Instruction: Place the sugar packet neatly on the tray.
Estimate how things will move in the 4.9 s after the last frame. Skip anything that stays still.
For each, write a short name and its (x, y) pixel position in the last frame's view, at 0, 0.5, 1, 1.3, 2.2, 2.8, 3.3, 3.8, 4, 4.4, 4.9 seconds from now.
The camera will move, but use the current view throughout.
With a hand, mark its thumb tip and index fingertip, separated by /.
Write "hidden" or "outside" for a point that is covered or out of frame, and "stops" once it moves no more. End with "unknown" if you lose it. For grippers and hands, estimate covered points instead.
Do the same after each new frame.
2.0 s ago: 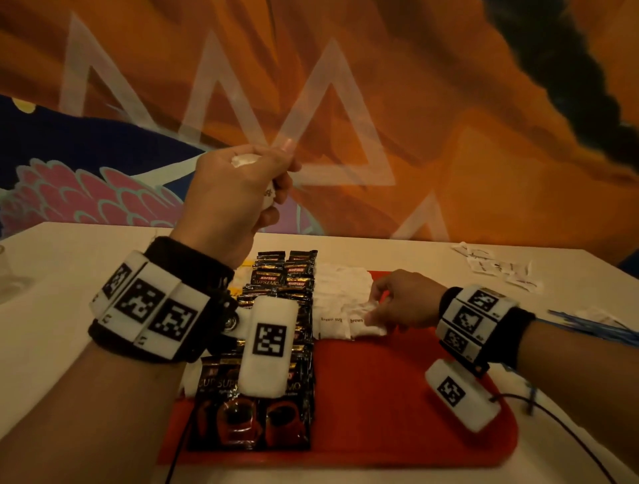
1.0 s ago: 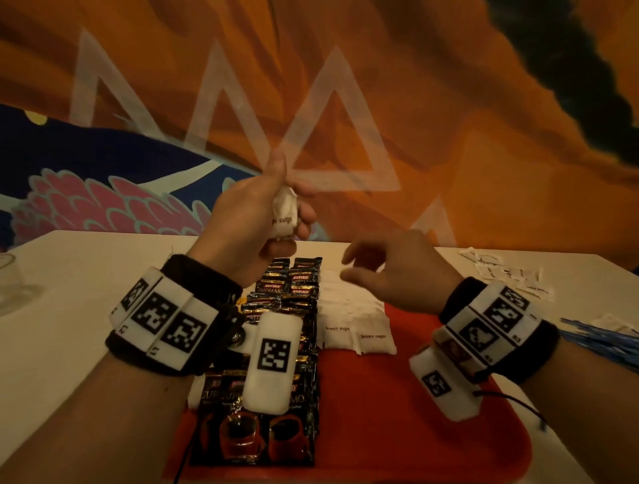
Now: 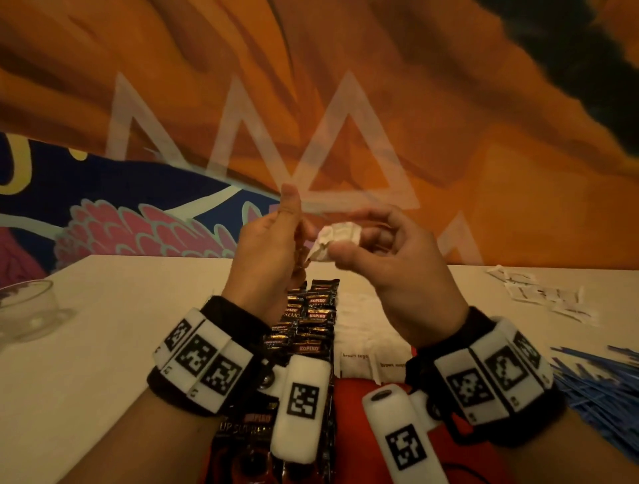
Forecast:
small bunch of white sugar packets: (310, 246) (288, 227) (302, 233) (296, 231) (247, 197) (255, 201) (289, 236) (326, 272) (327, 270) (304, 236) (300, 232)
white brown-sugar packet: (335, 239) (349, 227) (354, 231) (346, 230) (353, 361) (355, 375) stops
white brown-sugar packet: hidden hidden hidden hidden hidden hidden hidden hidden (348, 250) (359, 232) (353, 227)
left hand: (298, 184)/(319, 237) (327, 218)/(333, 221) (350, 221)/(348, 223) (338, 217)/(338, 219) (281, 172)/(289, 198) (288, 181)/(295, 200) (298, 180)/(316, 215) (311, 191)/(353, 245) (332, 202)/(355, 258) (353, 231)/(347, 238) (330, 207)/(348, 228)
right hand: (330, 252)/(346, 221) (367, 220)/(359, 222) (358, 229)/(358, 225) (344, 243)/(361, 207) (354, 371)/(345, 351) (354, 379)/(336, 365) (350, 301)/(341, 296) (336, 258)/(342, 260) (350, 248)/(355, 255) (373, 230)/(381, 231) (351, 244)/(349, 221)

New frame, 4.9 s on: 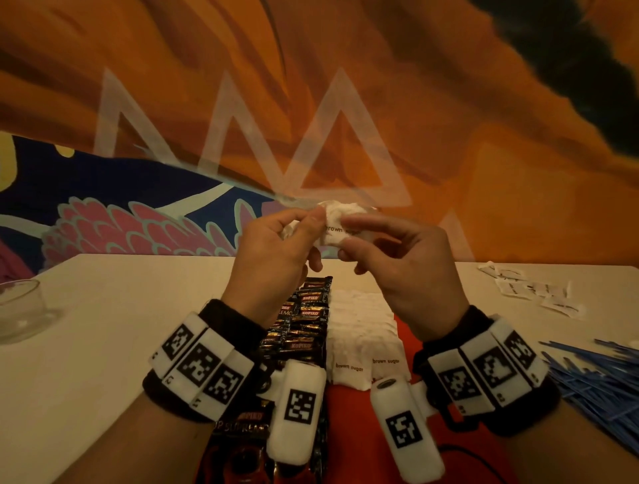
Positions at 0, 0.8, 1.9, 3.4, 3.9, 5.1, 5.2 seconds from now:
small bunch of white sugar packets: (291, 230) (293, 233) (279, 219) hidden (295, 231) hidden hidden
white brown-sugar packet: (341, 224) (340, 255) (389, 380) (386, 372) stops
white brown-sugar packet: hidden hidden hidden (347, 222) (332, 210) (336, 220) (334, 219)
left hand: (320, 204)/(339, 225) (325, 211)/(333, 240) (314, 195)/(320, 225) (350, 227)/(356, 224) (335, 218)/(332, 206) (307, 197)/(318, 209) (304, 196)/(315, 209)
right hand: (341, 240)/(340, 218) (343, 251)/(343, 219) (379, 367)/(387, 347) (354, 222)/(359, 218) (343, 233)/(351, 210) (354, 218)/(370, 198) (342, 230)/(348, 210)

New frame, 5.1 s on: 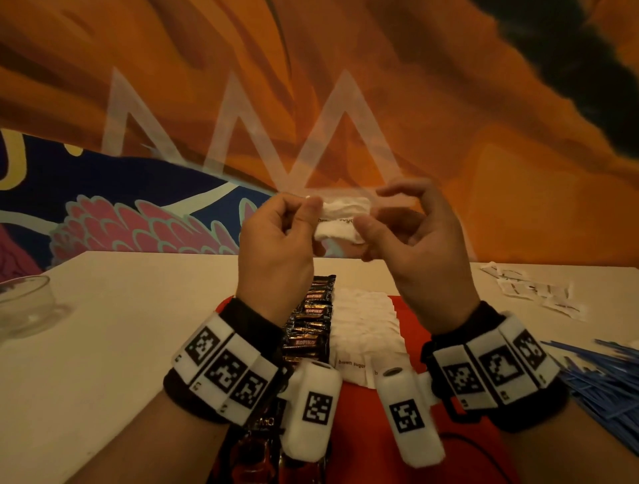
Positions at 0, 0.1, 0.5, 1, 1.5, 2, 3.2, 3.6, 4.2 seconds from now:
white brown-sugar packet: (341, 220) (339, 218) (356, 211) (363, 266) (352, 374) (351, 376) (368, 427) stops
white brown-sugar packet: hidden hidden hidden hidden hidden hidden (362, 359) (374, 368) (356, 343)
left hand: (313, 196)/(323, 209) (310, 195)/(321, 208) (337, 218)/(345, 198) (318, 207)/(321, 181) (294, 194)/(299, 168) (300, 202)/(307, 180) (351, 355)/(361, 335) (343, 371)/(342, 357) (336, 334)/(345, 333)
right hand: (358, 218)/(375, 198) (347, 229)/(353, 209) (364, 223)/(362, 193) (371, 275)/(360, 258) (363, 380)/(342, 362) (356, 385)/(346, 355) (367, 341)/(375, 350) (373, 375)/(392, 342) (372, 358)/(381, 351)

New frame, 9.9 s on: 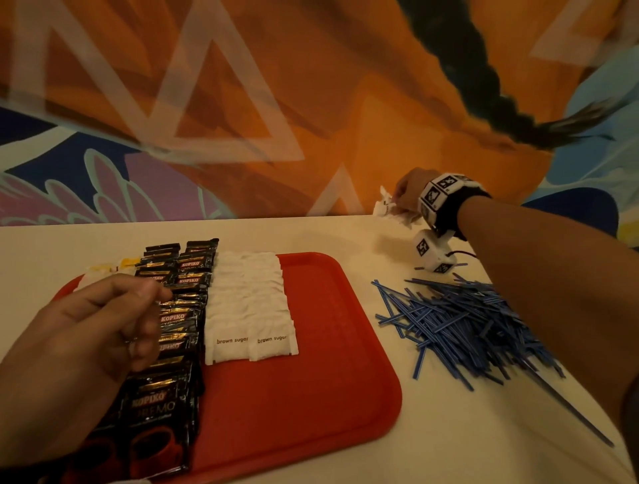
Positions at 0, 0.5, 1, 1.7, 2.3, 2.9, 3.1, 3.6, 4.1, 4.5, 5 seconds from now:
large bunch of white sugar packets: (393, 208) (390, 215) (386, 222) (176, 307) (176, 304) (148, 309) (153, 309) (151, 309) (147, 306) (134, 304) (139, 306)
white brown-sugar packet: hidden hidden hidden hidden hidden (177, 250) (191, 261) (196, 246) (206, 277) (228, 338) (225, 361)

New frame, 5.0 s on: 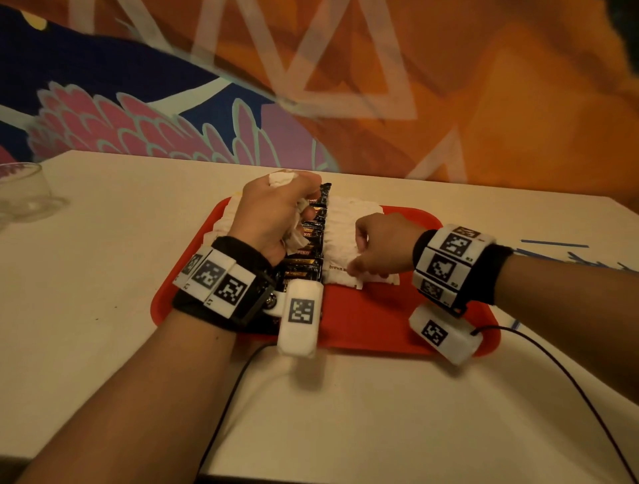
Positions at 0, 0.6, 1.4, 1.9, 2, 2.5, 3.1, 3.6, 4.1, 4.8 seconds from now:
large bunch of white sugar packets: (293, 212) (298, 212) (306, 210) (300, 208) (302, 209) (301, 210) (305, 215) (302, 211) (293, 208) (296, 207)
white brown-sugar packet: hidden hidden (346, 159) (343, 179) (345, 175) (353, 190) (346, 185) (350, 194) (363, 220) (379, 278)
left hand: (317, 180)/(315, 183) (318, 171)/(320, 186) (335, 177)/(338, 188) (333, 187)/(334, 177) (336, 192)/(337, 176) (336, 171)/(340, 185) (342, 188)/(341, 196) (337, 176)/(336, 182) (323, 167)/(324, 178) (321, 168)/(320, 178)
right hand: (345, 270)/(361, 251) (339, 232)/(335, 229) (355, 165)/(357, 170) (345, 174)/(351, 174) (349, 168)/(351, 172) (355, 159)/(354, 169) (363, 157)/(359, 164) (357, 171)/(353, 181) (358, 223)/(365, 226) (373, 275)/(390, 252)

